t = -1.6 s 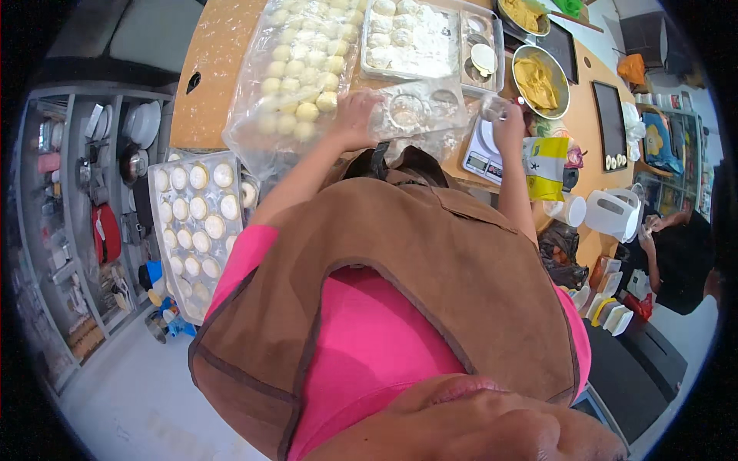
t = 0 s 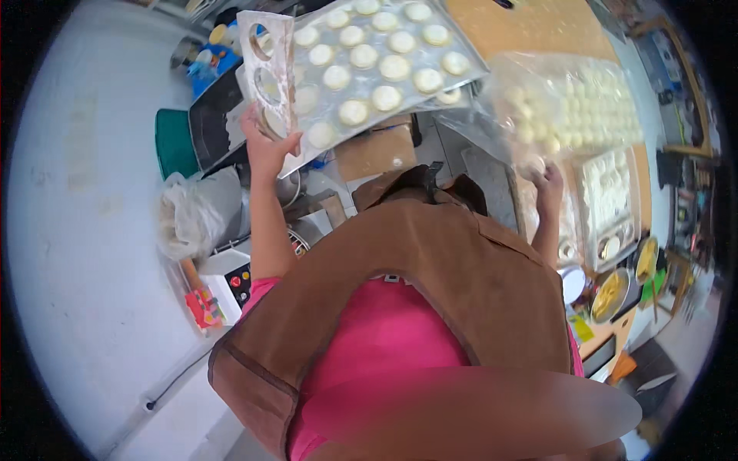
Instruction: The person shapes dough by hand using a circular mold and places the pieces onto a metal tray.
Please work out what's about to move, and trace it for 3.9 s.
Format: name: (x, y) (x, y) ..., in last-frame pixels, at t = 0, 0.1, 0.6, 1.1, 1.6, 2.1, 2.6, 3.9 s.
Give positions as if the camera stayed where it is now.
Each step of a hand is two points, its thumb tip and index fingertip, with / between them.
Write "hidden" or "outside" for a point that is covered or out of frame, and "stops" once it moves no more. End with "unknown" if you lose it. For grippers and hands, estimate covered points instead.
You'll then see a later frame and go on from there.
three-hole dough mold: (269, 78) (238, 99) (221, 172) (225, 168) (225, 155) (349, 84) (535, 189) (546, 209)
round flattened dough piece: (532, 167) (471, 123) (314, 102) (313, 101) stops
floured dough ball: (610, 180) (610, 180) (610, 180) (610, 180) (610, 180) (610, 180) (605, 185) (547, 213)
left hand: (307, 133)/(266, 105) (266, 144)/(227, 124) (249, 199)/(216, 192) (249, 196)/(217, 188) (249, 186)/(217, 174) (338, 132)/(323, 88) (498, 190)/(527, 162) (524, 196)/(553, 192)
right hand: (536, 171)/(538, 164) (473, 121)/(473, 110) (313, 100)/(316, 91) (313, 100)/(316, 88) (308, 126)/(301, 93) (492, 119)/(510, 101) (601, 186)/(608, 176) (549, 218)/(555, 209)

